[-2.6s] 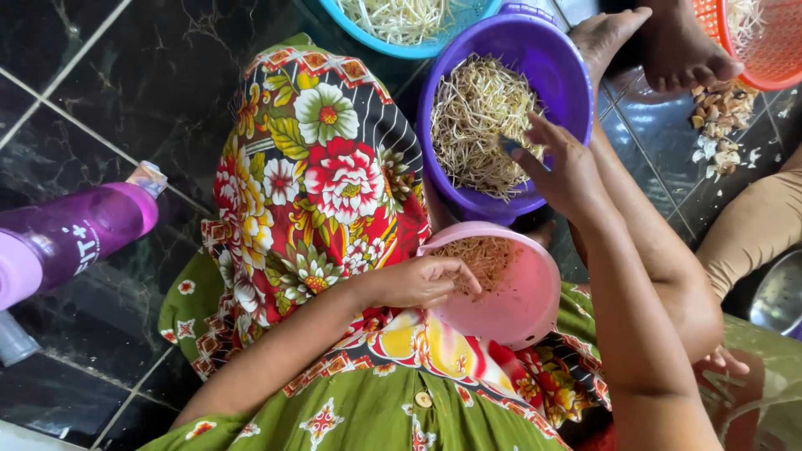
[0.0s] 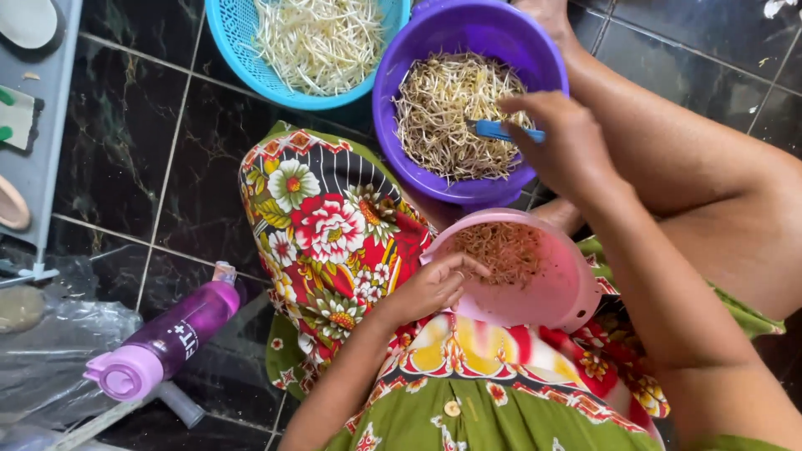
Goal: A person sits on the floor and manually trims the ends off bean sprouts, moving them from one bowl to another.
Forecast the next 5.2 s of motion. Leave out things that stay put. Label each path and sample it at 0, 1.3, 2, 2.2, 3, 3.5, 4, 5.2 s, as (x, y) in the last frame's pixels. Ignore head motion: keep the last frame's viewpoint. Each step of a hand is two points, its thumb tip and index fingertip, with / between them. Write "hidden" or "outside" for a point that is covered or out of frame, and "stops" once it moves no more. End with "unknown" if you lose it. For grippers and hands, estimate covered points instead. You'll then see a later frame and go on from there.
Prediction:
blue utility knife: (504, 130) (517, 98) (568, 216) (570, 247) (505, 292) (534, 298) (523, 324) (501, 322)
single bean sprout: hidden (472, 112) (521, 203) (520, 259) (460, 287) (477, 274) (475, 274) (467, 283)
left hand: (458, 281)/(484, 274) (447, 285)/(475, 282) (451, 287)/(470, 287) (447, 288)/(475, 284) (452, 292)/(470, 296) (451, 297)/(462, 302) (449, 295)/(460, 302) (443, 299)/(455, 308)
right hand: (519, 126)/(506, 106) (479, 126)/(483, 114) (521, 224)/(516, 212) (523, 263)/(518, 243) (463, 291)/(461, 277) (533, 281)/(513, 251) (516, 292)/(501, 255) (490, 299)/(473, 274)

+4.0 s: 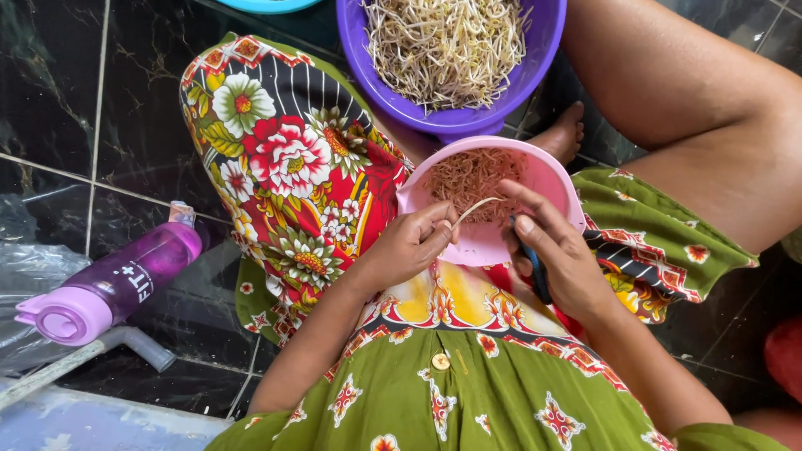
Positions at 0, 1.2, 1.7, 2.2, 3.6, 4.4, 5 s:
blue utility knife: (531, 258) (507, 257) (509, 261) (505, 231) outside (483, 8) (454, 20)
single bean sprout: (476, 207) (467, 216) (465, 226) (453, 222) hidden hidden hidden
left hand: (447, 232)/(459, 238) (440, 236)/(454, 244) (442, 240)/(455, 247) (433, 238)/(445, 249) (421, 229)/(429, 241) (420, 224)/(436, 237) (421, 225)/(435, 236)
right hand: (525, 223)/(506, 183) (494, 233)/(475, 206) (495, 229)/(479, 213) (494, 245)/(489, 208) outside (453, 37)/(453, 21) (433, 55)/(442, 40)

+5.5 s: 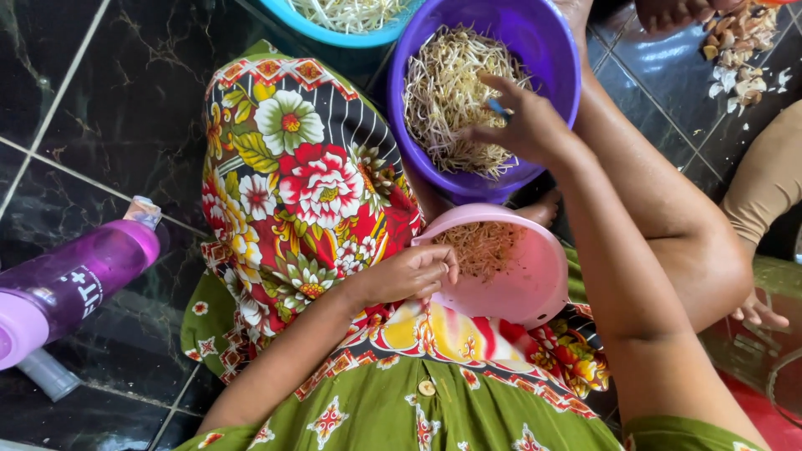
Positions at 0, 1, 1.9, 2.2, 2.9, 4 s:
blue utility knife: (497, 108) (486, 56) (564, 102) (536, 93) (553, 123) (526, 120)
right hand: (467, 139)/(483, 77) (477, 87)/(475, 38) (538, 114)/(532, 91) (508, 101)/(527, 94) (507, 144)/(508, 132) (509, 130)/(512, 112)

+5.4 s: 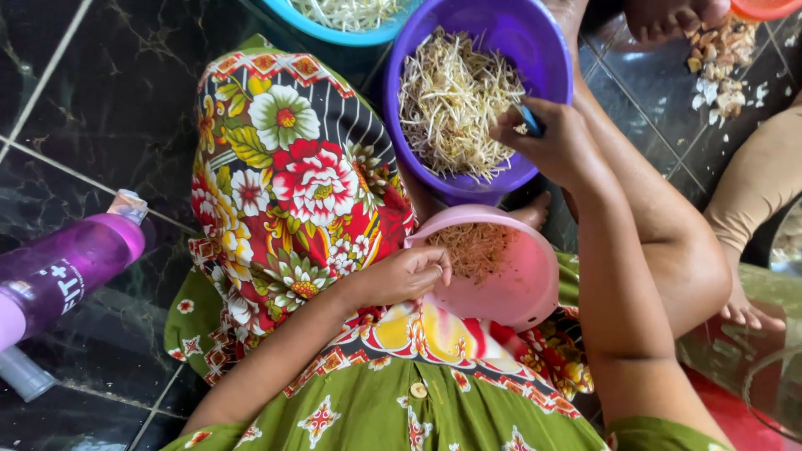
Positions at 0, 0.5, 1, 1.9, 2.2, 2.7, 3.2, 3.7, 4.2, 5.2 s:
blue utility knife: (530, 119) (539, 133) (531, 139) (545, 108) (504, 136) (540, 124) (557, 130) (551, 141) (578, 256) (508, 290)
single bean sprout: hidden hidden hidden hidden hidden hidden hidden (512, 146) (513, 257) (466, 267)
right hand: (498, 136)/(501, 121) (503, 149)/(503, 105) (517, 154)/(520, 142) (506, 122)/(507, 84) (486, 156)/(499, 115) (506, 146)/(521, 134) (511, 134)/(513, 118) (508, 148)/(506, 129) (541, 245)/(532, 232) (508, 289)/(489, 253)

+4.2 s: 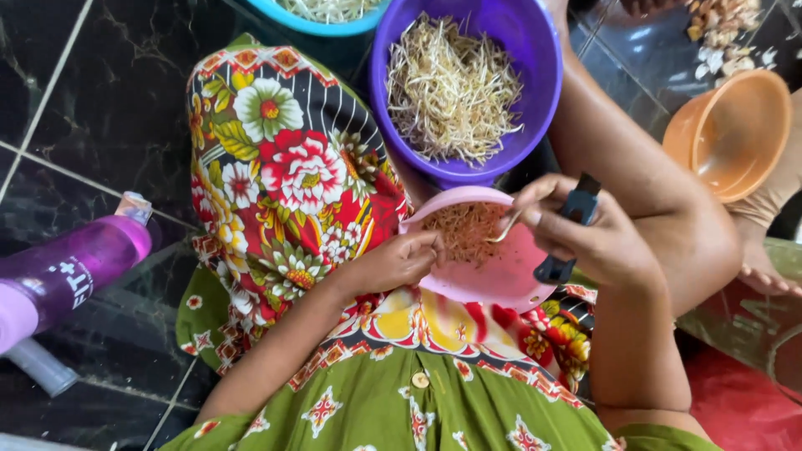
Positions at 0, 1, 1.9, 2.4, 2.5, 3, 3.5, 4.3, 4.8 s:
blue utility knife: (570, 223) (505, 265) (498, 262) (495, 268) (490, 273) hidden hidden (496, 274) (528, 122)
single bean sprout: (505, 229) (466, 246) (468, 255) (468, 252) (469, 255) (469, 255) (467, 257) hidden hidden
left hand: (432, 258)/(439, 267) (447, 252)/(462, 266) (446, 259)/(458, 274) (448, 256)/(459, 276) (448, 257)/(458, 277) (451, 256)/(460, 276) (447, 258)/(463, 274) (441, 262)/(462, 272) (445, 262)/(450, 282)
right hand: (532, 215)/(522, 202) (505, 263)/(484, 229) (494, 257)/(481, 248) (493, 278)/(480, 243) (488, 278)/(478, 247) (496, 267)/(474, 248) (491, 260)/(479, 251) (462, 274)/(456, 259) (485, 124)/(471, 63)

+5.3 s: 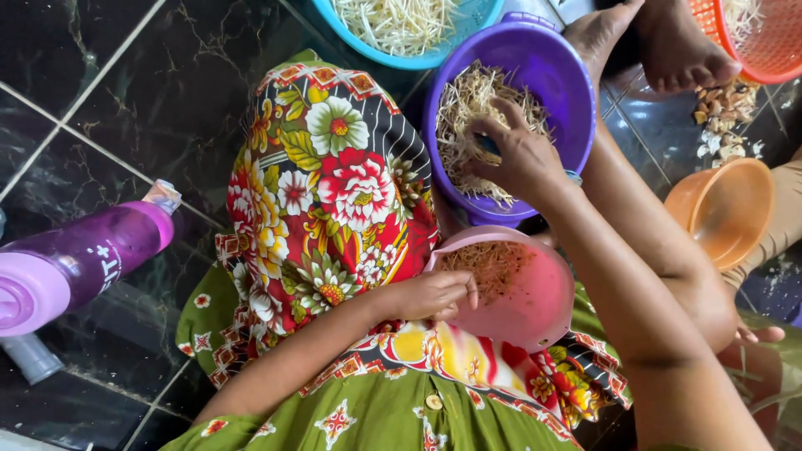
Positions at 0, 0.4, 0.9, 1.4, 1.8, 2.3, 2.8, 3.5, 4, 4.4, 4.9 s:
blue utility knife: (491, 147) (562, 137) (545, 144) (562, 160) (520, 105) (568, 102) (618, 174) (625, 195) (517, 294) (562, 290) hidden
single bean sprout: hidden hidden hidden hidden hidden hidden (569, 152) (558, 177) (478, 290) (480, 273) (478, 278)
left hand: (463, 290)/(473, 309) (458, 294)/(471, 307) (452, 294)/(467, 306) (459, 295)/(464, 308) (457, 297)/(462, 311) (458, 300)/(467, 313) (457, 295)/(473, 310) (454, 290)/(467, 301) stops
right hand: (476, 166)/(477, 129) (552, 148)/(553, 123) (534, 152)/(535, 135) (546, 170)/(544, 155) (509, 108)/(506, 90) (517, 109)/(529, 75) (578, 160)/(585, 126) (574, 189)/(579, 177) (499, 299)/(496, 284) (540, 270)/(519, 252) (501, 301)/(489, 283)

